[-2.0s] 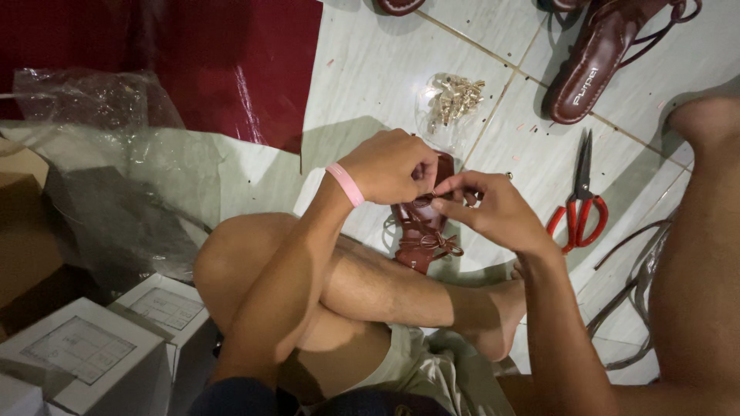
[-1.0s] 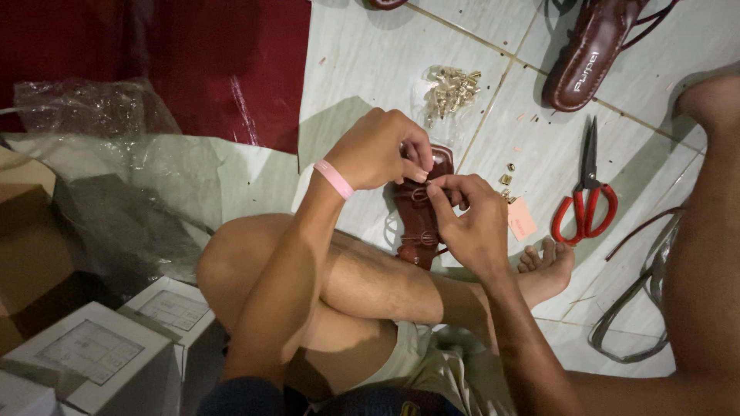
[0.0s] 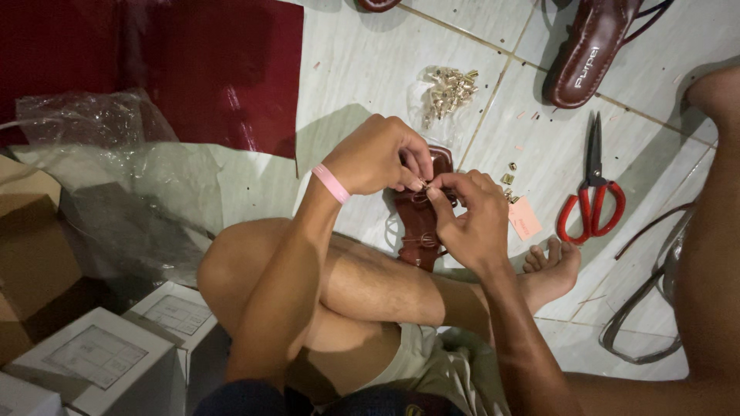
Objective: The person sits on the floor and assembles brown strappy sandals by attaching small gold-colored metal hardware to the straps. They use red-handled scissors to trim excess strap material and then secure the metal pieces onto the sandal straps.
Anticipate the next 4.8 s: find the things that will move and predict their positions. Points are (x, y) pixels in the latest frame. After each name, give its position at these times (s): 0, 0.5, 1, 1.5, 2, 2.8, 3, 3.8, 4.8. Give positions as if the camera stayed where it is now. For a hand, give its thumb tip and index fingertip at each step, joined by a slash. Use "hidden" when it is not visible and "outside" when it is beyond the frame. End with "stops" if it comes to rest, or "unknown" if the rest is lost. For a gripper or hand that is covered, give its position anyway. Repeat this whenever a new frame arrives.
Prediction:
left hand: (416, 185)/(425, 176) (418, 187)/(427, 179) (417, 186)/(425, 180) (418, 186)/(424, 181) (418, 183)/(419, 182) (410, 194)/(412, 189) (408, 194)/(411, 189) (400, 192)/(406, 192) (403, 193)/(404, 194)
right hand: (433, 191)/(438, 185) (432, 190)/(436, 185) (435, 191)/(436, 183) (433, 190)/(436, 181) (429, 187)/(437, 180) (434, 193)/(435, 186) (438, 193)/(434, 184) (448, 197)/(436, 184) (430, 199)/(425, 186)

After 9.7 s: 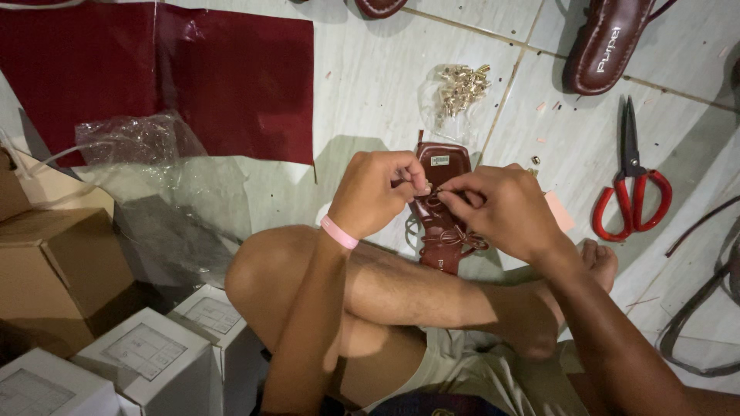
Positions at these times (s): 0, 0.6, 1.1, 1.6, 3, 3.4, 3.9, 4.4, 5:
left hand: (413, 186)/(420, 185) (420, 188)/(422, 183) (425, 190)/(424, 183) (424, 196)/(425, 188) (424, 189)/(425, 182) (418, 185)/(426, 180) (419, 184)/(428, 179) (419, 182)/(426, 176) (428, 183)/(438, 182)

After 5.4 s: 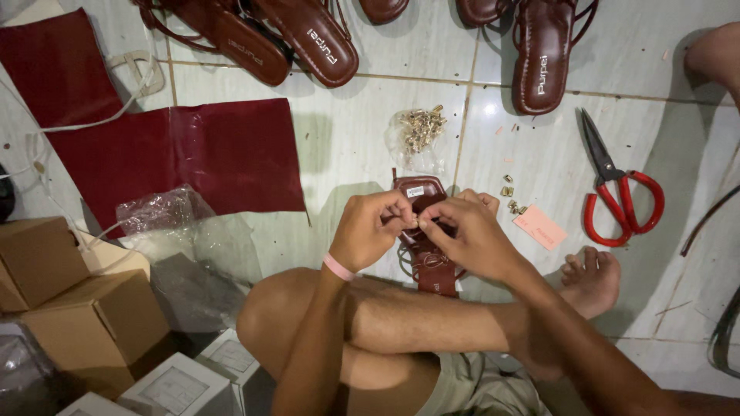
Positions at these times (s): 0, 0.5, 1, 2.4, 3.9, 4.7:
small gold metal end cap: (415, 218) (416, 220) (418, 221) (420, 219) (488, 214) (488, 214)
left hand: (407, 219)/(412, 213) (415, 224)/(413, 218) (419, 221)/(418, 212) (417, 218)/(416, 208) (443, 224)/(443, 214) (443, 216)/(441, 215)
right hand: (422, 230)/(423, 225) (423, 228)/(425, 221) (421, 232)/(426, 226) (424, 231)/(430, 223) (525, 210)/(537, 198) (578, 186)/(575, 177)

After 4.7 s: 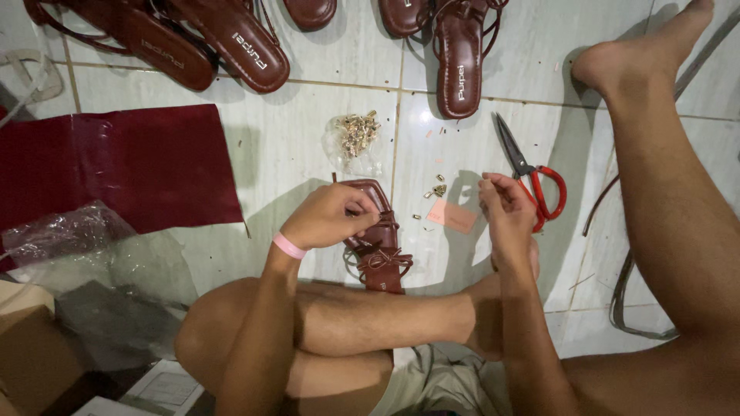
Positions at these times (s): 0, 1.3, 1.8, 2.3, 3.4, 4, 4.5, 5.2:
left hand: (373, 219)/(372, 220) (369, 189)/(376, 171) (388, 182)/(386, 175) (409, 186)/(414, 172) (420, 189)/(414, 186) (415, 189)/(414, 187) (417, 191)/(409, 190) (413, 188)/(414, 185)
right hand: (487, 186)/(484, 178) (391, 205)/(384, 183) (437, 162)/(442, 157) (441, 186)/(431, 185) (426, 187)/(421, 190) (427, 192)/(422, 192) (422, 193)/(420, 190) (512, 200)/(530, 179)

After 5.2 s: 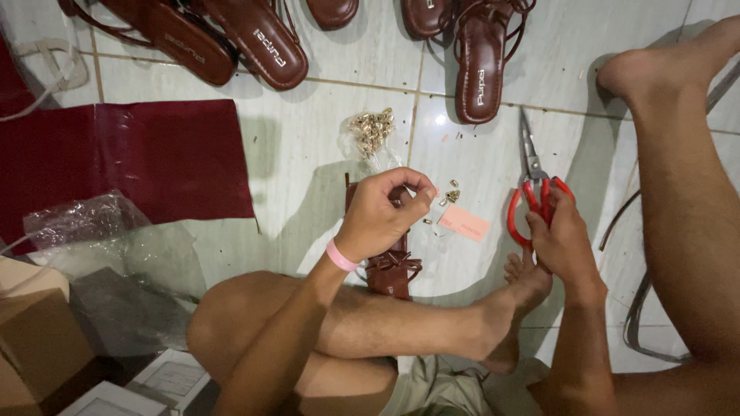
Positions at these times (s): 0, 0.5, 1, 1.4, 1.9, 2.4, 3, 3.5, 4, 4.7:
red-handled scissors: (535, 177) (455, 245) (442, 242) (444, 240) (447, 242) (447, 244) (451, 247) (451, 245) (471, 237) (552, 165)
left hand: (430, 196)/(432, 193) (431, 198)/(432, 194) (430, 197)/(431, 192) (430, 203)/(431, 194) (436, 203)/(434, 198) (438, 203)/(436, 202) (440, 205)/(439, 206) (440, 205)/(437, 202) (433, 197)/(429, 195) (414, 179)/(410, 160)
right hand: (531, 210)/(552, 189) (453, 258)/(438, 263) (445, 264)/(430, 258) (449, 263)/(437, 264) (441, 271)/(434, 265) (441, 281)/(439, 278) (450, 272)/(441, 278) (443, 260)/(440, 271) (461, 256)/(453, 262) (525, 184)/(545, 185)

